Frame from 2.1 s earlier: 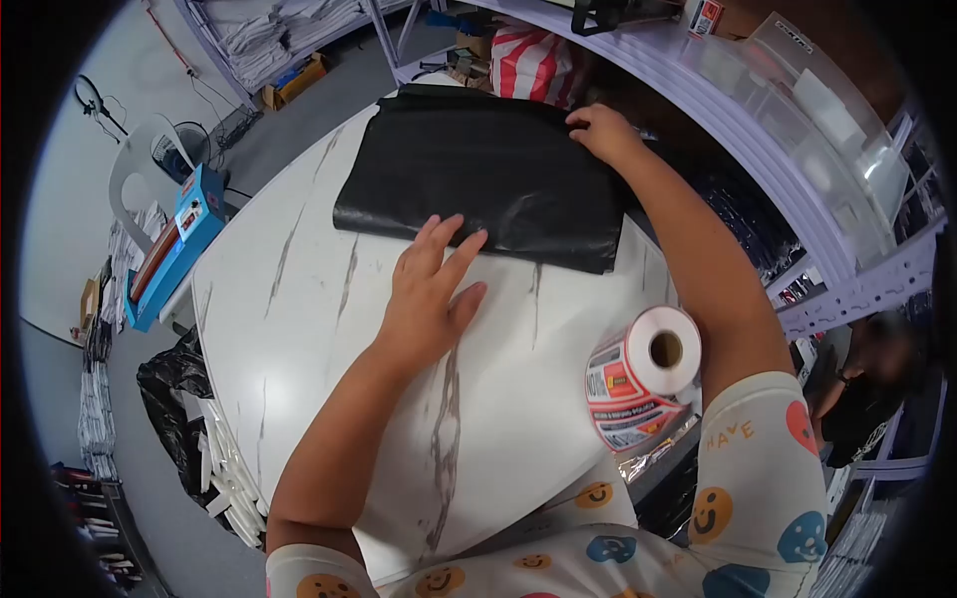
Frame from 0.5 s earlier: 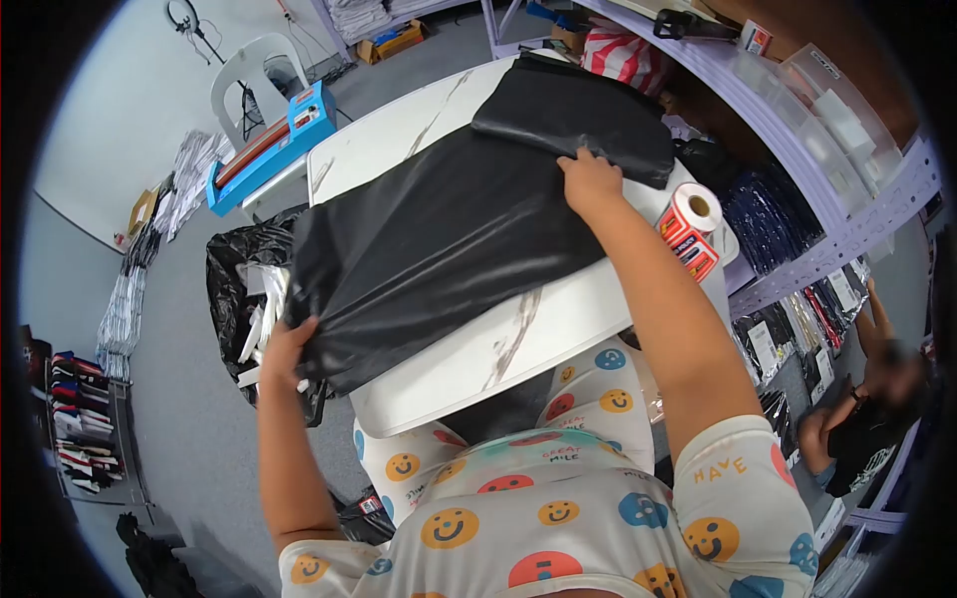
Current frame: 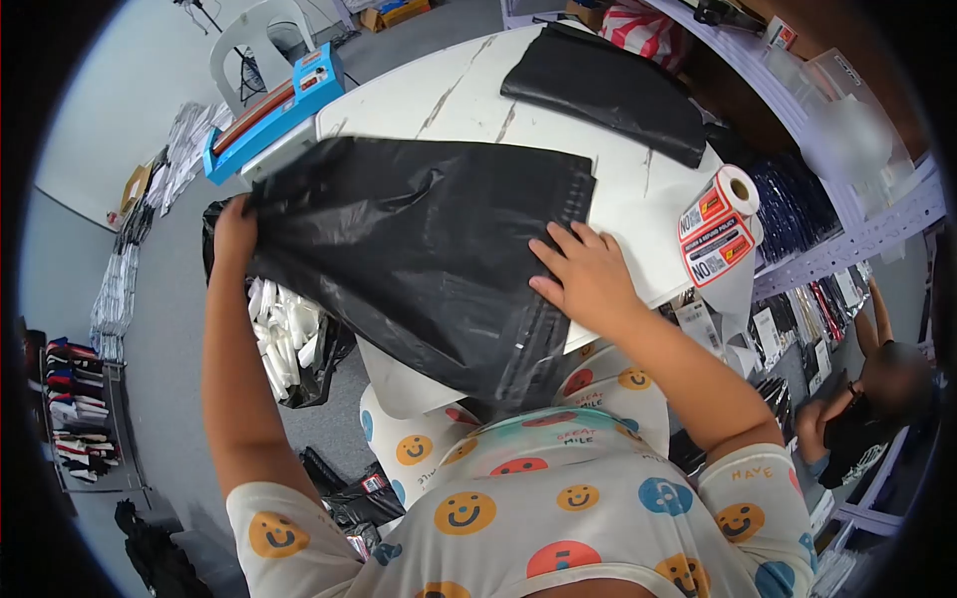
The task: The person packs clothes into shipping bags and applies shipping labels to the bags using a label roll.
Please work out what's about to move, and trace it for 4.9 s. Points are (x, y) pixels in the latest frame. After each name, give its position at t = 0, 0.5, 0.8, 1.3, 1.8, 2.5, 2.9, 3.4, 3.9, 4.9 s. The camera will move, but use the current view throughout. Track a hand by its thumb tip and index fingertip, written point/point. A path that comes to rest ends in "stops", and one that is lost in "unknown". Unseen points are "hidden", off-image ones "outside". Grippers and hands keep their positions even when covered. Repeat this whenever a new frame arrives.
black plastic mailer bag: (426, 247) (489, 216) (461, 220) (471, 216) (497, 208) (497, 208) (497, 208) (454, 219) (434, 206) (412, 238)
beige and brown shirt in clear wrap: hidden (674, 348) (674, 348) (674, 348) (674, 348) (677, 348) (680, 348) (757, 389) (468, 544) (489, 410)
shipping label sheet with backing: hidden (709, 338) (709, 338) (691, 335) (710, 390) (646, 226) stops
left hand: (251, 210)/(249, 191) (436, 261)/(429, 228) (419, 264)/(416, 230) (431, 314)/(429, 285) (718, 393)/(754, 353) (638, 234)/(618, 204) (557, 242)/(555, 214) (377, 362)/(373, 340) (378, 347)/(362, 329) (368, 384)/(312, 329)
right hand: (537, 286)/(539, 245) (551, 337)/(548, 301) (683, 334)/(678, 324) (691, 346)/(697, 330) (740, 378)/(729, 366) (643, 372)/(657, 343) (661, 362)/(656, 342) (816, 427)/(811, 416) (637, 588)/(621, 589) (596, 454)/(574, 447)

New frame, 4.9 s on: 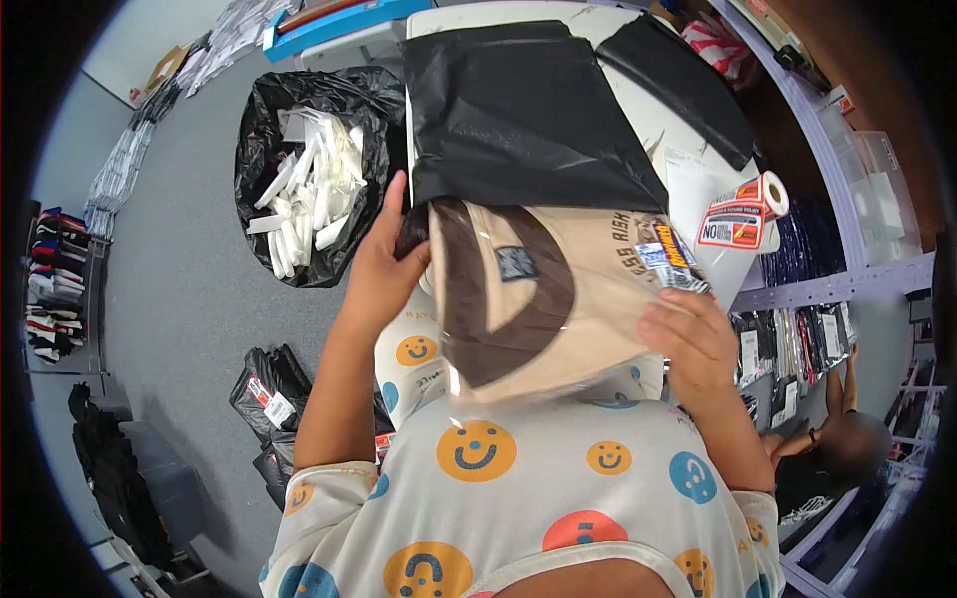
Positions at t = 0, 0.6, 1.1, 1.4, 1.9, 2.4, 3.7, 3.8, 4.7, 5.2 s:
black plastic mailer bag: (516, 127) (535, 165) (543, 181) (549, 148) outside hidden (518, 175) (510, 174) (539, 188) (501, 172)
beige and brown shirt in clear wrap: (553, 292) (543, 313) (540, 334) (555, 265) hidden hidden hidden hidden hidden hidden
left hand: (437, 242)/(396, 173) (430, 304)/(431, 287) (424, 349)/(430, 338) (371, 248)/(389, 226) outside unknown
right hand: (656, 340)/(645, 324) (663, 262)/(665, 258) (644, 320)/(636, 309) (700, 250)/(678, 234) unknown

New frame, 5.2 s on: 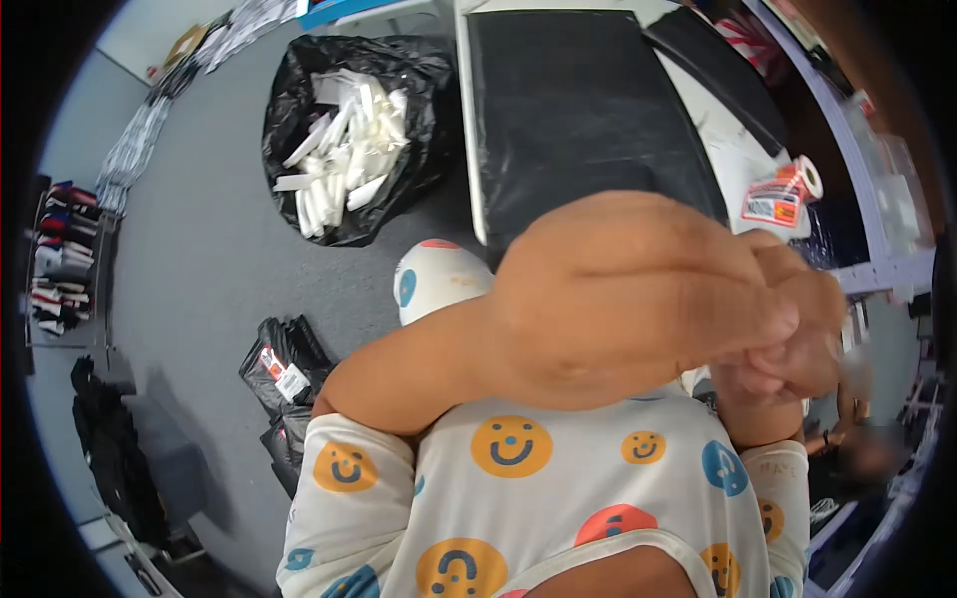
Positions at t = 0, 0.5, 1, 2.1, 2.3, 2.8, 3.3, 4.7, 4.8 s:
black plastic mailer bag: (583, 120) (583, 120) (588, 154) (610, 148) (609, 147) (604, 151) (602, 153) (662, 153) (665, 151)
left hand: (702, 332)/(736, 279) (338, 174)/(329, 176) (469, 249)/(493, 229) (466, 241)/(476, 202) (477, 230)/(463, 190) (478, 226)/(460, 188) (478, 233)/(470, 191) (488, 244)/(500, 217) (504, 249)/(516, 222)
right hand: (697, 391)/(723, 350) (801, 232)/(796, 207) (635, 279)/(625, 233) (714, 241)/(725, 198) (710, 230)/(727, 195) (705, 218)/(723, 188) (703, 223)/(718, 187) (694, 244)/(697, 214) (671, 245)/(674, 215)

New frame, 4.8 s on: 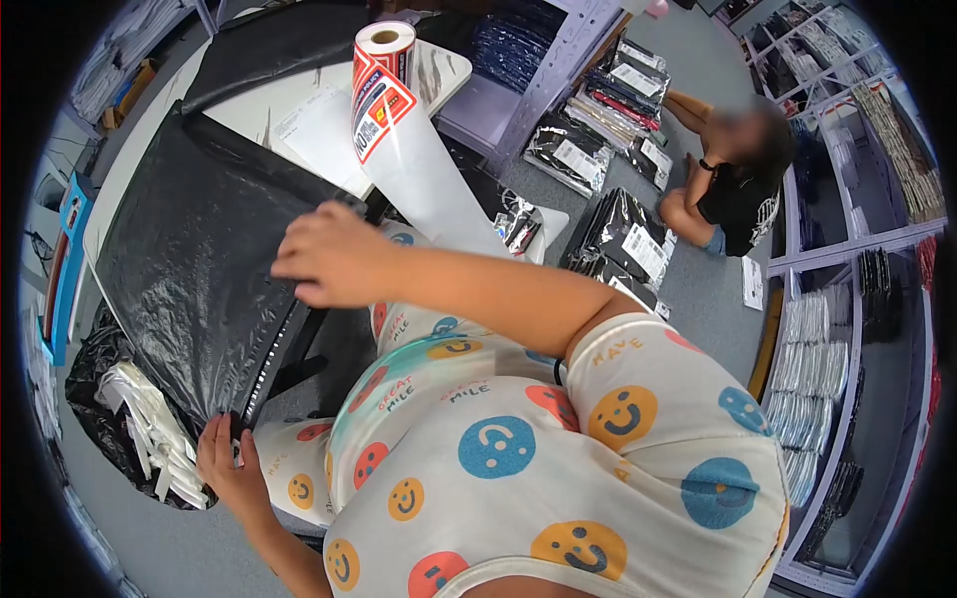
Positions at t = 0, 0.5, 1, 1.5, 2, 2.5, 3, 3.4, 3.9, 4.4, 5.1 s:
black plastic mailer bag: (209, 254) (212, 245) (214, 244) (207, 243) (204, 267) (209, 271) (216, 273) stops
left hand: (239, 438)/(222, 417) (257, 400)/(239, 381) (247, 381)/(239, 368) (235, 405)/(229, 394) (225, 441)/(214, 433) (213, 427)/(216, 438) (209, 419)/(213, 437) (212, 420)/(212, 439) (210, 419)/(215, 441) (207, 421)/(200, 433) (264, 373)/(227, 347)
right hand: (304, 296)/(279, 272) (276, 351)/(261, 339) (261, 368)/(254, 354) (282, 325)/(270, 322) (322, 234)/(310, 229) (303, 212)/(309, 201) (292, 213)/(305, 200) (293, 216)/(305, 203) (300, 210)/(302, 196) (262, 338)/(240, 321) (265, 343)/(241, 319)

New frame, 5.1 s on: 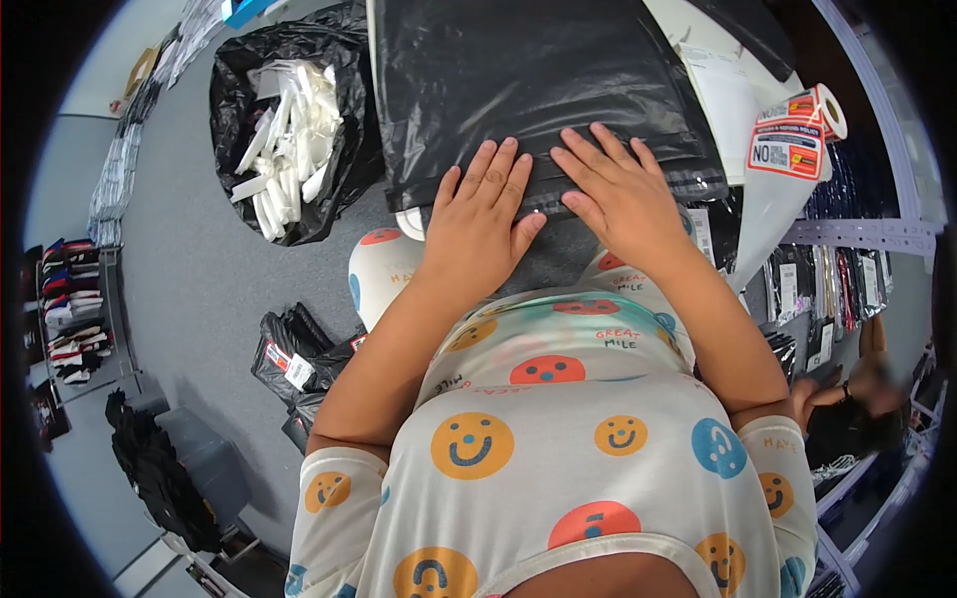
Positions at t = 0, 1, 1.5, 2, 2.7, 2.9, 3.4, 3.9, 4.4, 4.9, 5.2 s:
black plastic mailer bag: (531, 87) (530, 63) stops
shipping label sheet with backing: (724, 97) (726, 103) (766, 143) (720, 265) (593, 327) (456, 315) (428, 252) (443, 239) (469, 219) (428, 145) (427, 154)
white printed adhesive label: hidden hidden hidden hidden hidden (779, 246) (801, 133) (726, 95) (745, 109) (606, 70) (542, 70)
left hand: (534, 217)/(521, 159) (460, 253)/(423, 173) (502, 225)/(466, 144) (674, 289)/(710, 276) (582, 350)/(507, 328) (423, 316)/(392, 309) (397, 224)/(426, 246) (398, 207)/(442, 217) (408, 188)/(460, 181) (386, 148)/(435, 109) (379, 147)/(415, 128)
right hand: (568, 197)/(562, 153) (730, 172)/(732, 125) (812, 204)/(818, 177) (774, 315)/(791, 257) (694, 311)/(698, 300) (857, 259)/(852, 251) (809, 180)/(795, 135) (734, 137)/(704, 90) (750, 149)/(727, 104) (676, 102)/(652, 69) (601, 88)/(587, 73)

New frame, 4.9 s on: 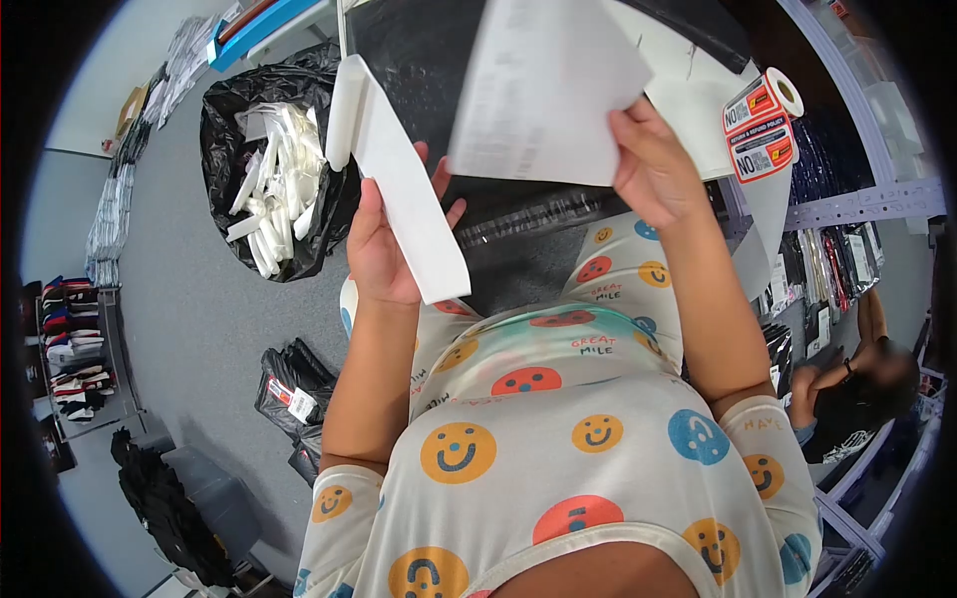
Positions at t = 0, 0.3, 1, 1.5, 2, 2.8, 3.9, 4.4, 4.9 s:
black plastic mailer bag: (434, 90) (434, 90) (434, 90) (434, 90) (434, 90) (434, 90) (460, 86) (459, 67) (465, 68)
shipping label sheet with backing: (401, 179) (401, 188) (345, 203) (335, 189) (452, 120) (681, 18) (669, 55) stops
white printed adhesive label: (546, 93) (495, 99) (504, 148) (504, 149) (527, 144) (508, 143) (503, 153) (505, 143) (510, 153)
left hand: (362, 185)/(402, 146) (356, 185)/(385, 165) (325, 207)/(343, 203) (318, 192)/(338, 192) (404, 120)/(443, 98) (552, 150)/(546, 111) (395, 231)/(401, 210) (373, 233)/(389, 200) (357, 219)/(376, 191)
right hand: (613, 112)/(591, 85) (549, 109)/(538, 96) (551, 132)/(556, 124) (549, 138)/(559, 125) (547, 149)/(560, 112) (724, 74)/(709, 33) (633, 185)/(599, 141) (651, 147)/(627, 125) (655, 148)/(624, 126)

